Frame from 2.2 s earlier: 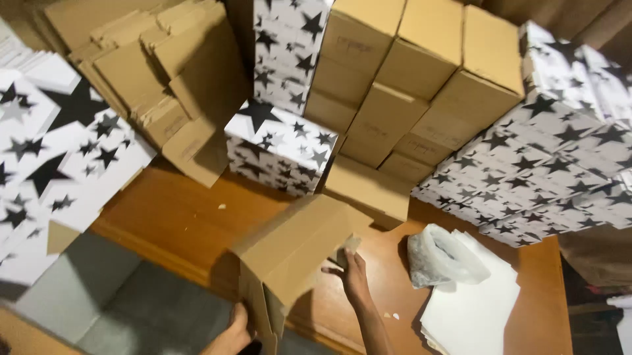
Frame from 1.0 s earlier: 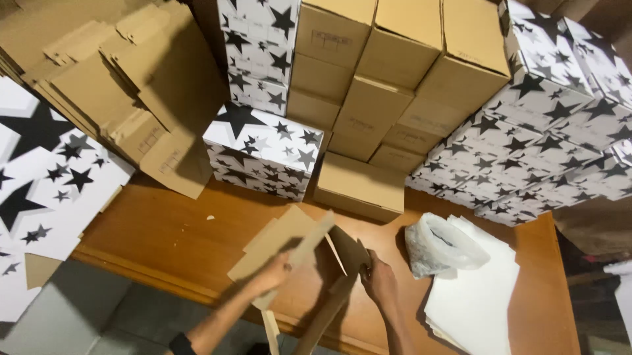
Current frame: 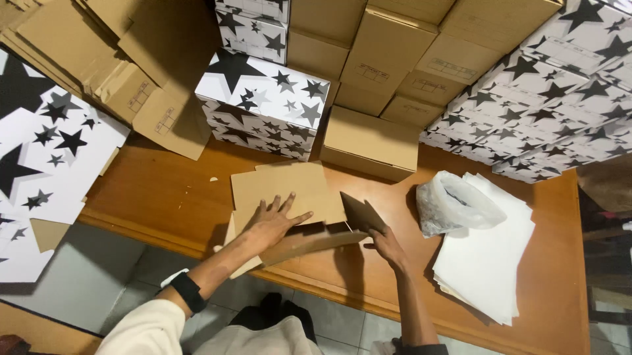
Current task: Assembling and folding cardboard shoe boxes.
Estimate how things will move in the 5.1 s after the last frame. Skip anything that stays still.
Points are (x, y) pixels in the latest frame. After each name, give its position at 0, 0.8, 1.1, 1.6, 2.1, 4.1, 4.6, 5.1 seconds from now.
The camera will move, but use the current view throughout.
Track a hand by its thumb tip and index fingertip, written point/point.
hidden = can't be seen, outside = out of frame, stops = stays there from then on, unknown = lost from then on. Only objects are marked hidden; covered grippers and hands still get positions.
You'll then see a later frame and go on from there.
brown cardboard shoe box: (296, 225) (286, 223) (282, 224) (277, 228) (275, 227) hidden (294, 218) (300, 218)
left hand: (278, 225)/(311, 212) (285, 229)/(294, 200) (254, 232)/(251, 205) (241, 236)/(238, 216) (241, 236)/(236, 211) unknown
right hand: (371, 233)/(365, 214) (332, 222)/(334, 224) stops

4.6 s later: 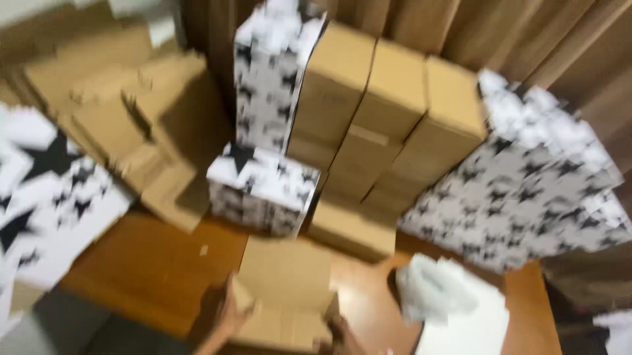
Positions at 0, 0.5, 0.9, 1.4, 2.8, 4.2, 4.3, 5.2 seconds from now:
brown cardboard shoe box: (284, 298) (291, 298) (297, 309) (299, 314) (328, 297) (328, 265) (328, 270) (328, 305)
left hand: (256, 305)/(231, 272) (259, 297)/(239, 266) (266, 302)/(249, 273) (264, 305)/(249, 288) (293, 313)/(276, 277) (282, 324)/(280, 310) (288, 311)/(276, 300) (313, 315)/(296, 292)
right hand: (318, 341)/(326, 313) (320, 337)/(333, 311) (325, 354)/(332, 348) (343, 349)/outside (346, 336)/(359, 319) (333, 306)/(357, 290) (343, 303)/(349, 303) (331, 329)/(349, 306)

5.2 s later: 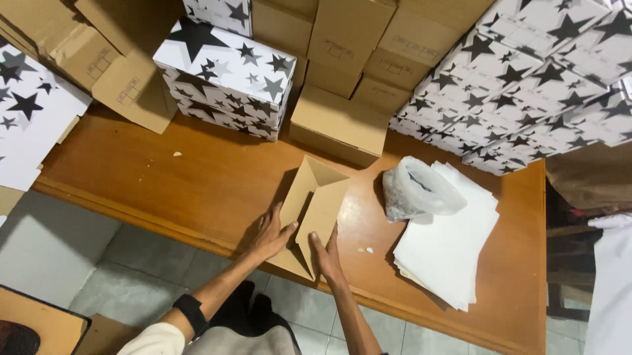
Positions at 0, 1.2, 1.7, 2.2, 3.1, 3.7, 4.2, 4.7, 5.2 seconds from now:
brown cardboard shoe box: (310, 215) (281, 225) (333, 194) (324, 192) (313, 196) (312, 186) (333, 183) stops
white paper sheet: (447, 242) (447, 242) (447, 242) (447, 242) (447, 242) (447, 242) (448, 244) (448, 259) (454, 265)
left hand: (294, 223)/(279, 201) (243, 215)/(259, 217) (258, 212)/(247, 196) (285, 225)/(277, 217) (263, 212)/(255, 183) (264, 220)/(264, 186) (294, 235)/(288, 202) (300, 238)/(292, 205) (301, 234)/(302, 218)
right hand: (311, 236)/(331, 217) (355, 212)/(357, 206) (331, 219)/(330, 207) (299, 229)/(299, 203) (346, 238)/(361, 222) (373, 249)/(382, 242) (410, 264)/(415, 271) (426, 259)/(433, 268) (452, 236)/(449, 229)

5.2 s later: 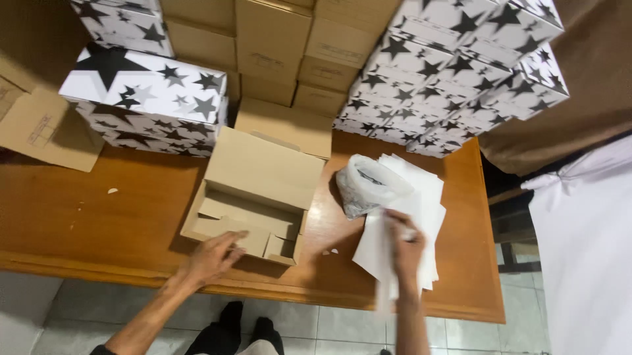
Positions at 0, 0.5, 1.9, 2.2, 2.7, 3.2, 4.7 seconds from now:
white paper sheet: (393, 251) (246, 219) (248, 212) (252, 208) (251, 207) (260, 202) (245, 226)
small silica gel packet: hidden hidden hidden hidden (367, 182) (381, 183) hidden
left hand: (243, 248)/(245, 231) (222, 223)/(219, 218) (263, 243)/(259, 249) (263, 240)/(262, 239) (252, 227)/(253, 216) (244, 224)/(245, 215) (206, 242)/(208, 236)
right hand: (391, 221)/(388, 215) (203, 277)/(215, 265) (359, 189)/(361, 185) (358, 187)/(359, 183) (362, 179)/(364, 179) (379, 182)/(377, 180) (272, 246)/(276, 243)

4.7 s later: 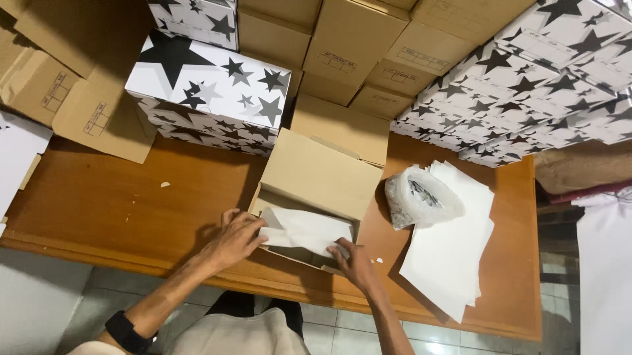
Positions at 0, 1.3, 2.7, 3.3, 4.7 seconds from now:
brown cardboard shoe box: (310, 207) (310, 207) (310, 207) (307, 213) (296, 225)
white paper sheet: (304, 231) (288, 231) (292, 223) (293, 232) hidden
left hand: (266, 243)/(266, 235) (257, 215)/(267, 209) (251, 217)/(247, 204) (261, 204)/(255, 180) (252, 246)/(231, 245)
right hand: (329, 254)/(331, 250) (308, 241)/(314, 236) (339, 227)/(344, 221) (358, 214)/(389, 191) (342, 254)/(360, 242)

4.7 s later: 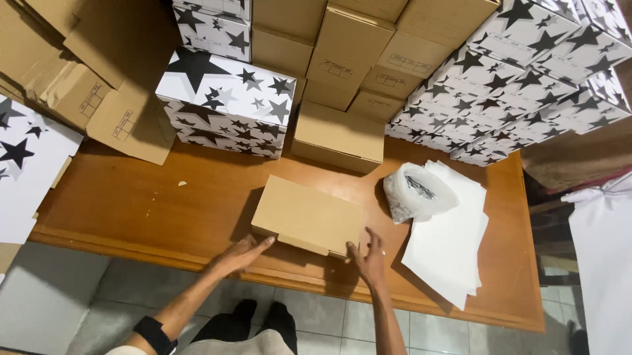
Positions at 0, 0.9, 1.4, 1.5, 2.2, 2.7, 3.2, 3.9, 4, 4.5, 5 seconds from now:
brown cardboard shoe box: (308, 219) (317, 212) (317, 216) (317, 212) (352, 123) (348, 116) stops
flat brown cardboard box blank: (133, 87) (133, 87) (133, 87) (133, 87) (133, 87) (133, 87) (133, 87) (131, 76) (131, 79) (68, 109) (173, 217)
left hand: (269, 240)/(248, 243) (289, 232)/(256, 203) (279, 217)/(252, 208) (279, 213)/(257, 205) (341, 162)/(320, 137) (315, 182)/(297, 159) (193, 205)/(171, 193) (133, 145)/(117, 146) (127, 141)/(115, 141) outside (85, 256)/(94, 250)
right hand: (354, 241)/(370, 230) (338, 246)/(349, 220) (360, 212)/(378, 197) (360, 207)/(374, 200) (387, 151)/(403, 140) (348, 172)/(372, 141) (216, 223)/(200, 183) (128, 171)/(133, 133) (134, 169)/(139, 132) (162, 163)/(167, 125) (251, 208)/(252, 184)

